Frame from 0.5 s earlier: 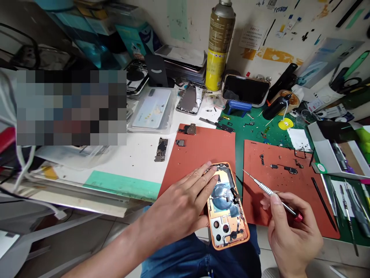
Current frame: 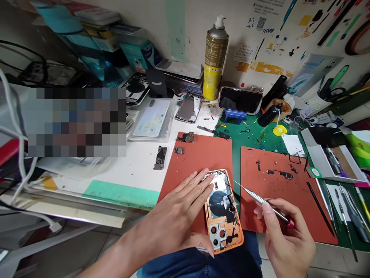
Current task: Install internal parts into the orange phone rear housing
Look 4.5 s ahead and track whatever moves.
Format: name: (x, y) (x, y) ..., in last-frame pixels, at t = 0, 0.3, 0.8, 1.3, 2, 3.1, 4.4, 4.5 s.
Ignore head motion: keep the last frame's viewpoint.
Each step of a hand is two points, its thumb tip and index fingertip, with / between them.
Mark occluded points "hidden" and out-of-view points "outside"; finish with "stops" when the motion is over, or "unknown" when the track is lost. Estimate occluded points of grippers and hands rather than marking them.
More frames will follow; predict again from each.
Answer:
silver precision screwdriver with red cap: (263, 202) (258, 207) (246, 207) (245, 207) (244, 208) (244, 207) (255, 245) (250, 245)
left hand: (215, 251)/(217, 184) (203, 191)/(212, 186) (208, 195)/(214, 194) (209, 195)/(212, 198) (209, 197)/(214, 200) (207, 198)/(212, 200) (198, 199)/(213, 185) (199, 202)/(213, 186)
right hand: (265, 206)/(270, 203) (257, 211)/(262, 205) (247, 214)/(250, 207) (246, 214)/(249, 206) (246, 211)/(249, 206) (247, 211)/(249, 205) (265, 248)/(265, 243) (258, 247)/(257, 243)

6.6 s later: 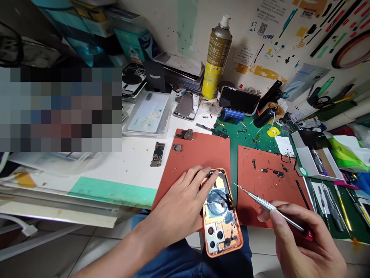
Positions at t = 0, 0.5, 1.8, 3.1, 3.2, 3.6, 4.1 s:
silver precision screwdriver with red cap: (269, 207) (232, 193) (224, 188) (243, 179) (241, 177) (240, 175) (247, 177)
right hand: (271, 213)/(279, 210) (248, 216)/(233, 207) (236, 224)/(223, 204) (243, 183)/(245, 178) (242, 181)/(245, 177) (241, 178)/(242, 174) (247, 181)/(250, 177)

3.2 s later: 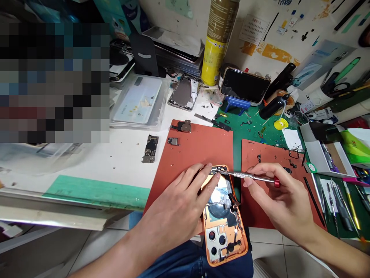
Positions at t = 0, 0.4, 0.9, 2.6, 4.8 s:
silver precision screwdriver with red cap: (247, 177) (246, 174) (254, 177) (250, 209) (275, 252)
left hand: (207, 208)/(220, 175) (206, 207)/(219, 175) (208, 211)/(219, 175) (212, 200)/(214, 206) (194, 196)/(218, 175)
right hand: (248, 180)/(252, 176) (247, 177)/(249, 174) (254, 181)/(258, 177) (251, 215)/(257, 208) (291, 252)/(281, 249)

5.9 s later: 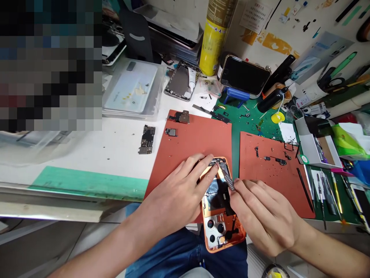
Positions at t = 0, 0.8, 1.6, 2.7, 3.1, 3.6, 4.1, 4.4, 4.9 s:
right hand: (248, 216)/(229, 196) (242, 213)/(227, 195) (234, 212)/(223, 193) (221, 200)/(220, 197) (221, 205)/(218, 192) (225, 211)/(217, 196) (225, 208)/(216, 194) (225, 210)/(214, 193) (221, 207)/(214, 192)

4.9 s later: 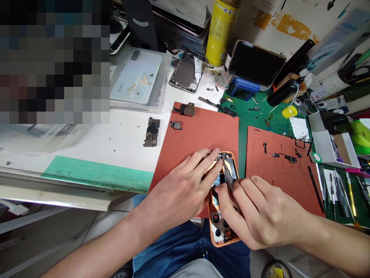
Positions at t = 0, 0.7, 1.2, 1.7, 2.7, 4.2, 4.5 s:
right hand: (226, 203)/(219, 188) (226, 203)/(221, 188) (224, 210)/(215, 193) (225, 205)/(220, 189) (224, 207)/(215, 188) (229, 205)/(221, 187) (225, 206)/(219, 189)

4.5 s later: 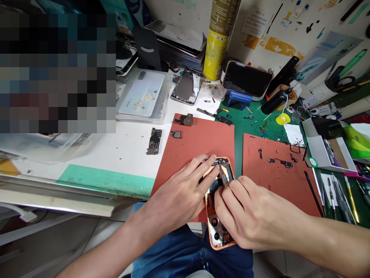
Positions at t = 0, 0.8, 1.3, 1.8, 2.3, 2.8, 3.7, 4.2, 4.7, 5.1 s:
right hand: (221, 209)/(216, 194) (221, 210)/(216, 192) (221, 208)/(215, 192) (220, 211)/(214, 195) (222, 208)/(219, 195) (227, 208)/(224, 198) (225, 210)/(222, 200) (225, 207)/(222, 198) (223, 208)/(220, 196) (225, 206)/(221, 195)

